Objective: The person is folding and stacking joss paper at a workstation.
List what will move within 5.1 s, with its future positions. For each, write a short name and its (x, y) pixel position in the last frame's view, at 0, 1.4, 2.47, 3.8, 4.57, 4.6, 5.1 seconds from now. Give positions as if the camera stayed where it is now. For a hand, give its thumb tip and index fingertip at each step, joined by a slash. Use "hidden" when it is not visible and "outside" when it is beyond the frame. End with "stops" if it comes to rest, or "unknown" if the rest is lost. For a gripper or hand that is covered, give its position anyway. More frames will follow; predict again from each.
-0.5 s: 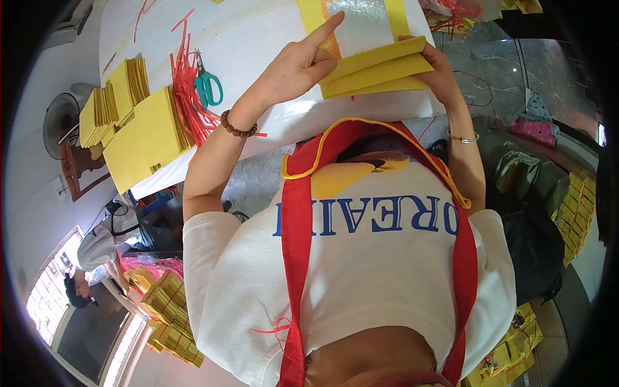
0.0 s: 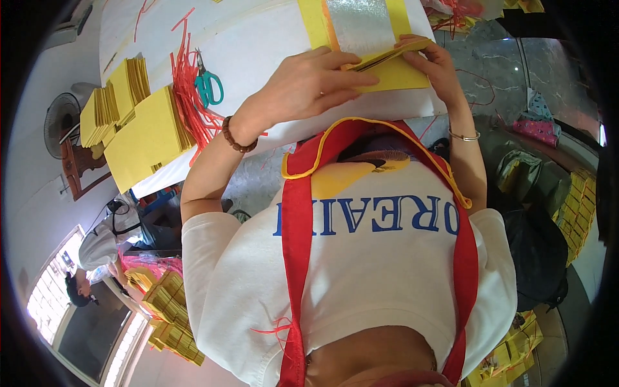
yellow joss paper sheets with silver foil: (381, 62) (380, 65) (380, 63) (375, 68) (357, 40) stops
left hand: (349, 89)/(376, 68) (346, 100)/(364, 68) (343, 92)/(361, 67) (325, 99)/(343, 79) (319, 48)/(300, 20) (319, 48)/(298, 17) (304, 32)/outside
right hand: (407, 53)/(399, 46) (408, 53)/(398, 39) (409, 53)/(400, 41) (412, 93)/(406, 80) (398, 54)/(399, 37) stops

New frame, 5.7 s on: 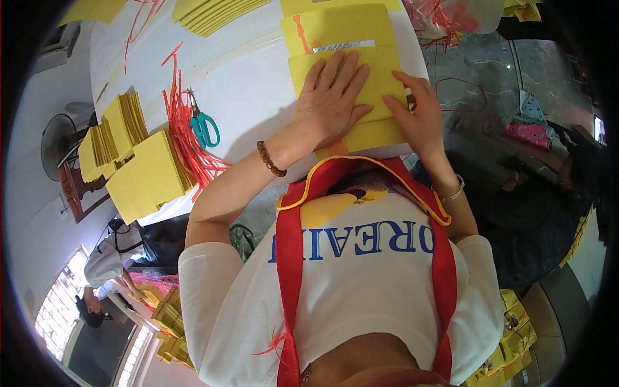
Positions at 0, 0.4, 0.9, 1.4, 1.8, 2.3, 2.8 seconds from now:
yellow joss paper sheets with silver foil: (348, 87) (347, 89) (347, 87) (350, 84) (322, 27) outside outside
left hand: (367, 108)/(363, 70) (368, 115)/(363, 73) (371, 119)/(364, 71) (364, 115)/(373, 90) (301, 49)/(322, 13) (198, 1)/outside (219, 11)/outside
right hand: (386, 102)/(393, 75) (375, 145)/(371, 122) (393, 139)/(387, 119) (400, 134)/(397, 113) (447, 66)/(437, 56) outside outside

